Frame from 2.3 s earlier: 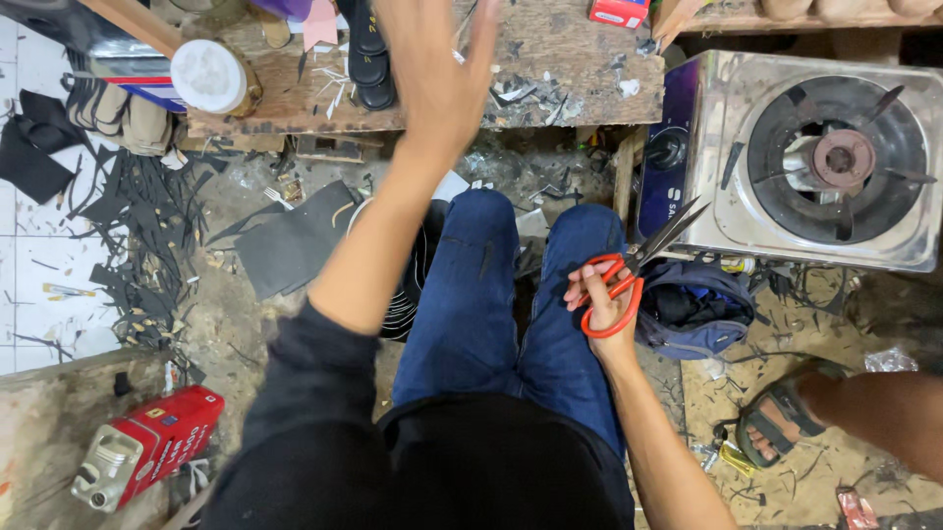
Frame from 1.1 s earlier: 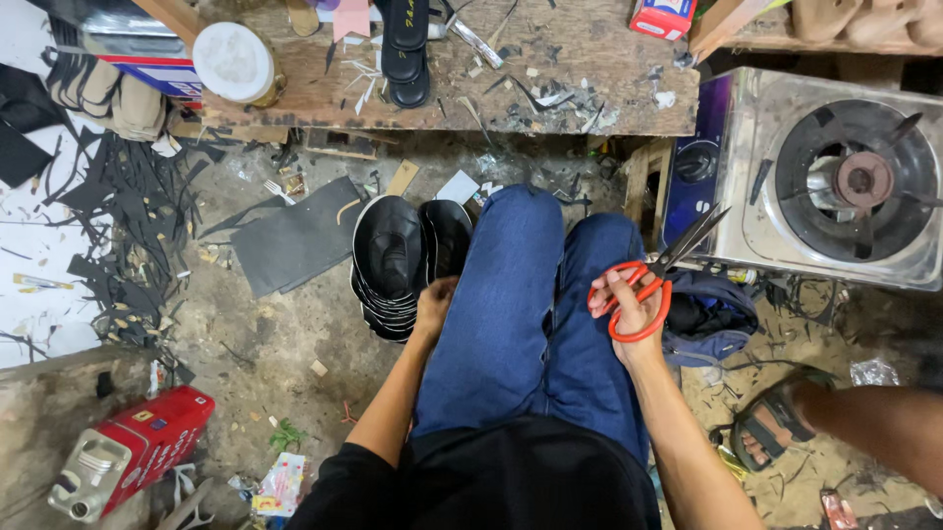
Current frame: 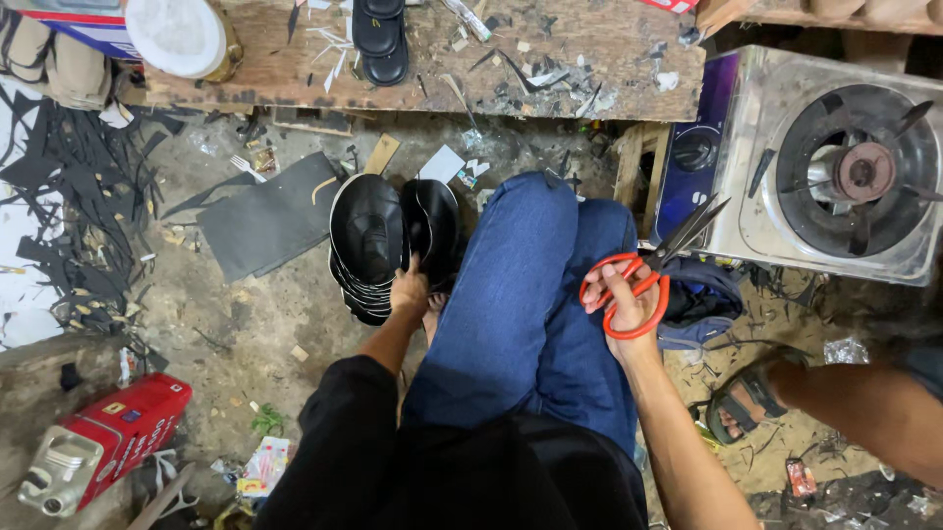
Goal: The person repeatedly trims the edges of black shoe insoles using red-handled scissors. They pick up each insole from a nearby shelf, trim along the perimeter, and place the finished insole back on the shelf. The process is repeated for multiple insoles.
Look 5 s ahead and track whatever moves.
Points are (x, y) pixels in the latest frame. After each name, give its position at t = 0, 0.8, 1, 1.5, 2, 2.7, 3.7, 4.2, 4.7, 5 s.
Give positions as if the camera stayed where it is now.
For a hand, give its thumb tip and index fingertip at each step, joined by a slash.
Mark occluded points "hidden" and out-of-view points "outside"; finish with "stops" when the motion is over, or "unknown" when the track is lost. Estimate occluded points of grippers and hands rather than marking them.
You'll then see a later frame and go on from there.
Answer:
red-handled scissors: (651, 264) (631, 291) (640, 296) (612, 302) (611, 302) (781, 372) (658, 332) (652, 324) (644, 338) (600, 332)
black leather shoe upper: (432, 228) (598, 247) (567, 253) (538, 270) (501, 291) (665, 309) (430, 362) (500, 375) (501, 362) (462, 327)
black leather shoe upper: hidden (569, 328) (534, 347) (596, 409) stops
left hand: (428, 285)/(430, 267) (516, 362)/(529, 338) (513, 361)/(533, 321) (504, 314)/(504, 309) (386, 293)/(418, 290) (491, 294)/(528, 287) (539, 312)/(499, 324) (527, 351)/(521, 289) (524, 337)/(527, 300) (527, 342)/(527, 286)
right hand: (610, 266)/(599, 274) (591, 301)/(589, 285) (589, 307)/(600, 294) (574, 317)/(596, 307) (586, 308)/(600, 320) (672, 353)/(713, 343) (597, 348)/(621, 338) (598, 343)/(616, 334) (595, 351)/(618, 340) (563, 349)/(590, 331)

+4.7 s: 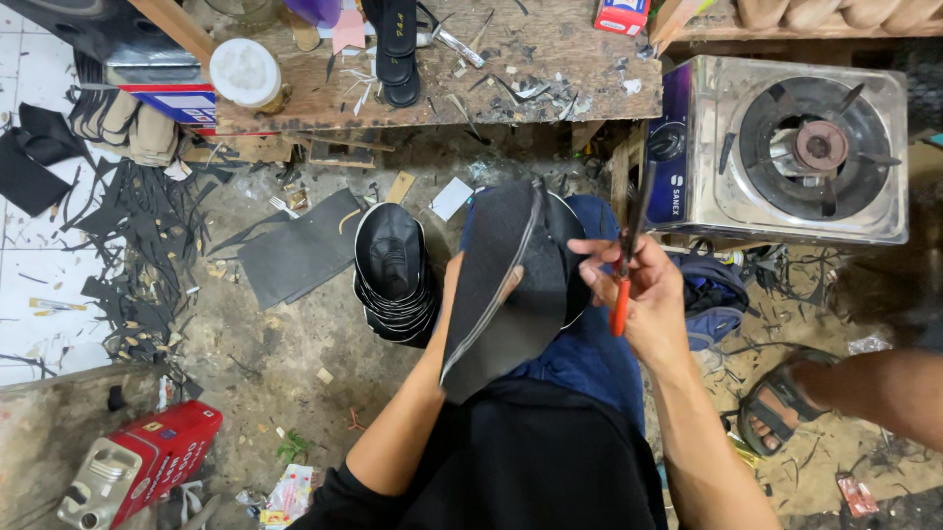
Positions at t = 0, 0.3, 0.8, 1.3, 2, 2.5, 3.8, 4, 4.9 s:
red-handled scissors: (628, 253) (591, 262) (601, 269) (607, 281) (615, 298) (600, 294) (591, 298) (590, 296) (597, 273)
black leather shoe upper: (501, 287) (465, 261) (528, 303) (597, 335) (501, 277) (533, 292) (508, 302) (511, 303) (454, 276)
left hand: (521, 271)/(522, 238) (526, 281)/(522, 231) (521, 286)/(534, 259) (558, 327)/(552, 260) (514, 268)/(507, 202) (533, 284)/(513, 218) (524, 274)/(543, 272) (519, 274)/(525, 262) (519, 269)/(515, 235)
right hand: (585, 272)/(605, 260) (559, 284)/(581, 263) (566, 297)/(595, 277) (603, 286)/(604, 266) (593, 331)/(633, 298) (584, 324)/(616, 281) (577, 317)/(613, 308) (577, 310)/(612, 308) (583, 281)/(583, 306)

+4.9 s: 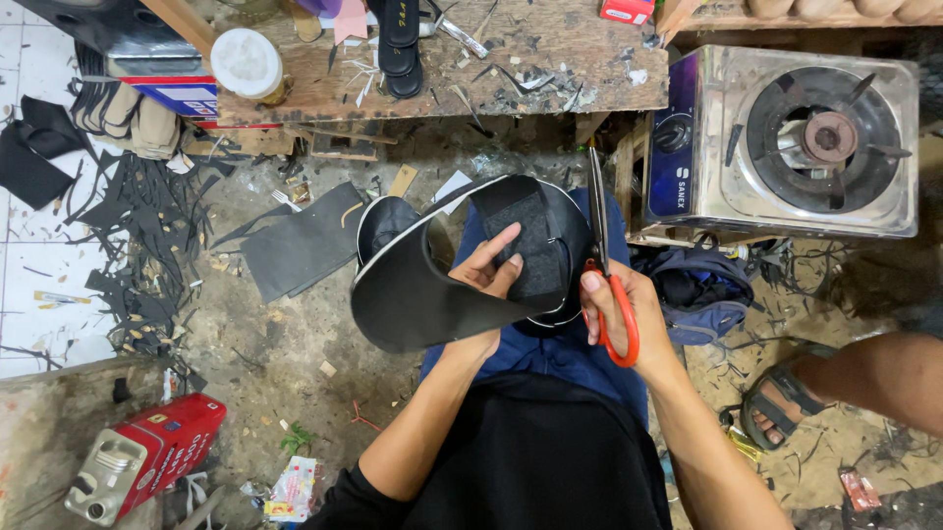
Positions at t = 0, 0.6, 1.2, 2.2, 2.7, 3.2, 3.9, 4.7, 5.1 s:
red-handled scissors: (601, 265) (601, 265) (659, 250) (763, 227) (750, 213) (734, 203) (759, 219) (666, 241) (643, 235)
black leather shoe upper: (457, 268) (429, 248) (578, 226) (572, 249) (556, 255) (559, 217) (576, 206) (483, 37) (483, 37)
black leather shoe upper: (570, 272) (570, 272) (570, 272) (570, 272) (570, 272) (570, 272) (570, 272) (549, 248) (538, 222)
left hand: (523, 261)/(518, 226) (521, 265)/(515, 227) (480, 272)/(493, 221) (481, 272)/(471, 241) (462, 249)/(457, 217) (457, 262)/(457, 236) (454, 253)/(455, 231) (524, 240)/(499, 195) (499, 250)/(481, 197)
right hand: (588, 273)/(587, 298) (586, 272)/(584, 299) (657, 259)/(617, 262) (692, 225)/(710, 222) (682, 216)/(702, 216) (673, 218)/(697, 216) (688, 217)/(698, 206) (622, 252)/(638, 248) (606, 242)/(613, 247)

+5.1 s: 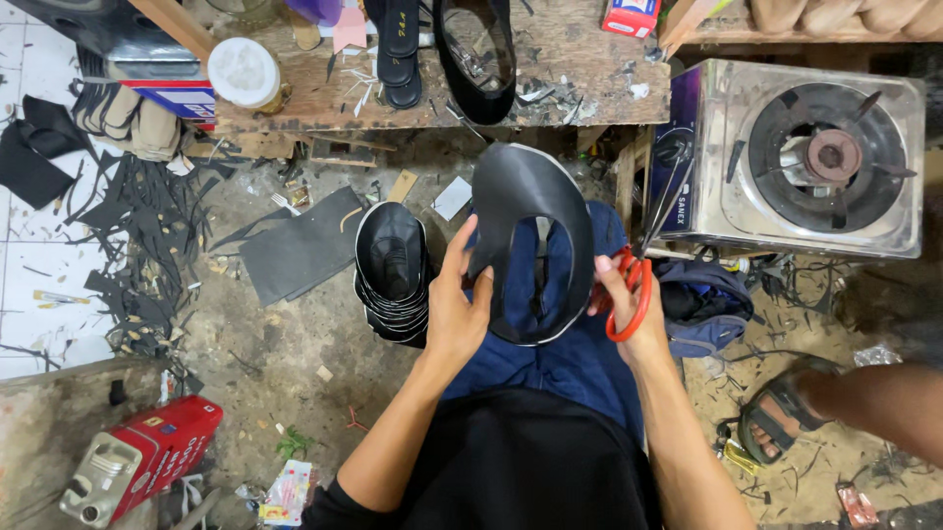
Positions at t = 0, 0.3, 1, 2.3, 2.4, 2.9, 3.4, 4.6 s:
red-handled scissors: (638, 256) (635, 259) (639, 258) (576, 311) (576, 311) (584, 311) (590, 306) (590, 303)
black leather shoe upper: (530, 240) (523, 247) (524, 267) (500, 238) (504, 241) (512, 264) (520, 273) (477, 273)
left hand: (489, 271)/(471, 217) (491, 275)/(481, 230) (481, 276)/(499, 245) (538, 289)/(529, 218) (542, 293)/(532, 218) (536, 289)/(532, 224) (534, 292)/(535, 234) (480, 293)/(508, 241)
right hand: (600, 262)/(607, 267) (582, 277)/(608, 268) (586, 278)/(609, 267) (567, 322)/(559, 340) (568, 319)/(561, 339) (575, 319)/(565, 341) (586, 315)/(569, 334) (599, 318)/(582, 344)

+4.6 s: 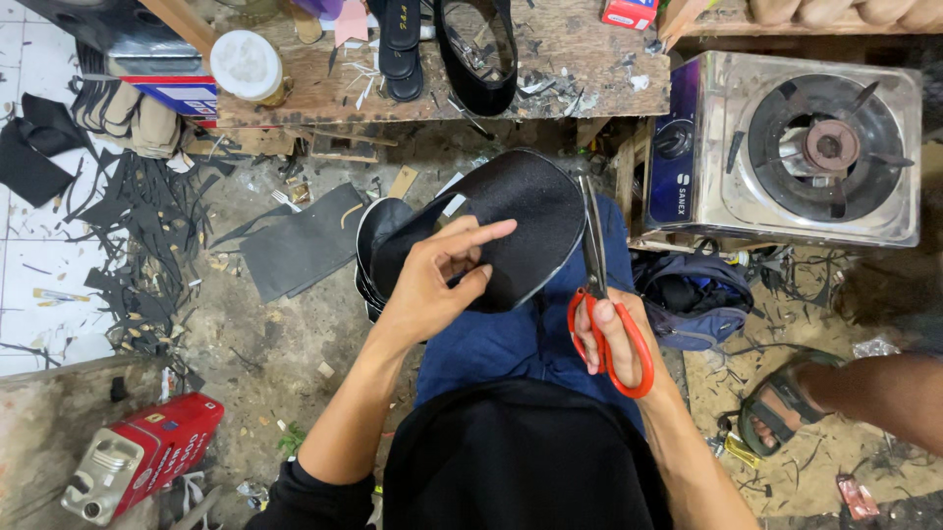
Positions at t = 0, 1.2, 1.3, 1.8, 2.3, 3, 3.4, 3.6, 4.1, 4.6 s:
red-handled scissors: (595, 287) (680, 254) (670, 261) (659, 266) (621, 285) (627, 283) (598, 274) (600, 274) (626, 262) (589, 305)
black leather shoe upper: (494, 236) (596, 231) (586, 231) (473, 314) (437, 330) (445, 307) (551, 320) (547, 323) (527, 300) (469, 283)
left hand: (486, 277)/(514, 224) (506, 303)/(517, 289) (524, 314)/(537, 299) (515, 267)/(512, 233) (516, 288)/(516, 241) (531, 314)/(535, 251) (532, 311)/(532, 243) (532, 322)/(532, 248) (513, 294)/(520, 258) (494, 284)/(494, 263)
right hand: (604, 300)/(587, 329) (602, 283)/(630, 266) (598, 288)/(623, 260) (598, 278)/(625, 268) (569, 299)/(600, 274) (576, 290)/(607, 274) (565, 299)/(594, 279) (570, 305)/(591, 277) (589, 294)/(605, 277) (572, 336)/(604, 291)

